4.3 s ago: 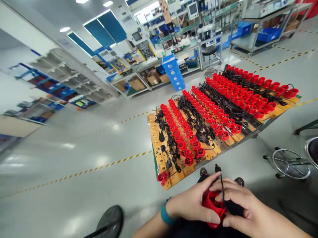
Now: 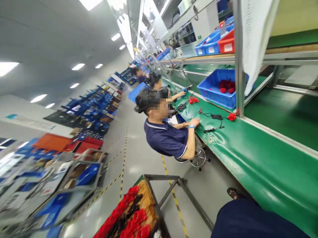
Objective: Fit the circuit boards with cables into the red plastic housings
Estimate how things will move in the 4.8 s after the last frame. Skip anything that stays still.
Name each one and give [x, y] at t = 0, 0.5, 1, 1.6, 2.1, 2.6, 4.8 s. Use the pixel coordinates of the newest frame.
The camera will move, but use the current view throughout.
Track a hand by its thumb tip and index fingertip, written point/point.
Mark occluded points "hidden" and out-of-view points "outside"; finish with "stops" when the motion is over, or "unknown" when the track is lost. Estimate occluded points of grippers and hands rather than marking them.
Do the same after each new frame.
red plastic housing with cable: hidden hidden hidden [224, 203] outside hidden hidden

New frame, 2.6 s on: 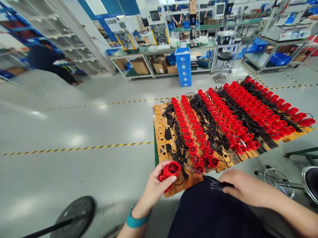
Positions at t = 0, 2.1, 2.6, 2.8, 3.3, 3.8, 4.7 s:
red plastic housing with cable: [170, 172] hidden hidden hidden [164, 162] stops
red plastic housing with cable: hidden outside outside outside [237, 174] [156, 147] hidden
right hand: [224, 190]/[219, 190] outside outside outside [273, 214]/[263, 205] [184, 143]/[177, 138] [269, 188]/[263, 185]

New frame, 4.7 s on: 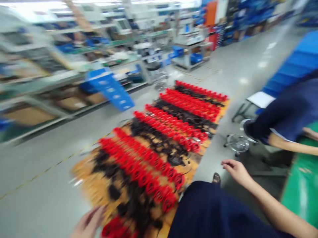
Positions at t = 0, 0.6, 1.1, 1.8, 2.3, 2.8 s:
red plastic housing with cable: hidden outside outside outside [254, 187] outside
right hand: [223, 166]/[220, 165] outside outside [306, 198]/[299, 180] [257, 197]/[236, 166] outside

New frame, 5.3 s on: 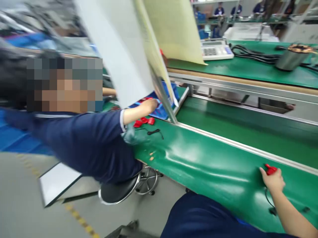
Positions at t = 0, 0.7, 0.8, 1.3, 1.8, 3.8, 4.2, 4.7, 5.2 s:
red plastic housing with cable: hidden [153, 217] outside hidden hidden hidden hidden hidden hidden

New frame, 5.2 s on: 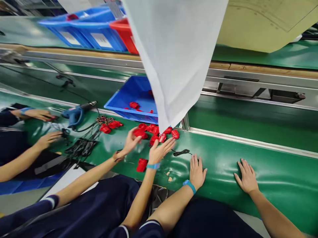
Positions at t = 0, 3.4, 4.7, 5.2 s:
red plastic housing: hidden [217, 152] [237, 154] [237, 161]
left hand: [204, 168]/[201, 157] [218, 156]/[214, 148] [235, 158]/[234, 152] [238, 164]/[235, 158]

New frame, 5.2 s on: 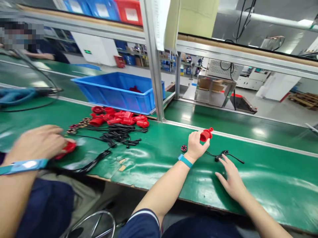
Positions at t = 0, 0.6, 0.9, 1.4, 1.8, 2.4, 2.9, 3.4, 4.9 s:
red plastic housing: [206, 135] [188, 133] [188, 133] [196, 138] [199, 142] [199, 142] [199, 141] [199, 143] hidden
round circuit board with black cable: [184, 149] [214, 149] [213, 148] [213, 145] [204, 139] [204, 139] [203, 139] [203, 140] hidden
left hand: [207, 139]/[204, 132] [193, 133]/[188, 130] [192, 130]/[186, 130] [201, 141]/[197, 134] [200, 146]/[203, 138] [200, 145]/[202, 138] [200, 144]/[201, 137] [200, 145]/[201, 138] [201, 136]/[197, 129]
right hand: [217, 172]/[218, 160] [209, 153]/[210, 148] [206, 157]/[210, 147] [208, 151]/[210, 150] [202, 141]/[202, 142] [205, 141]/[202, 140] stops

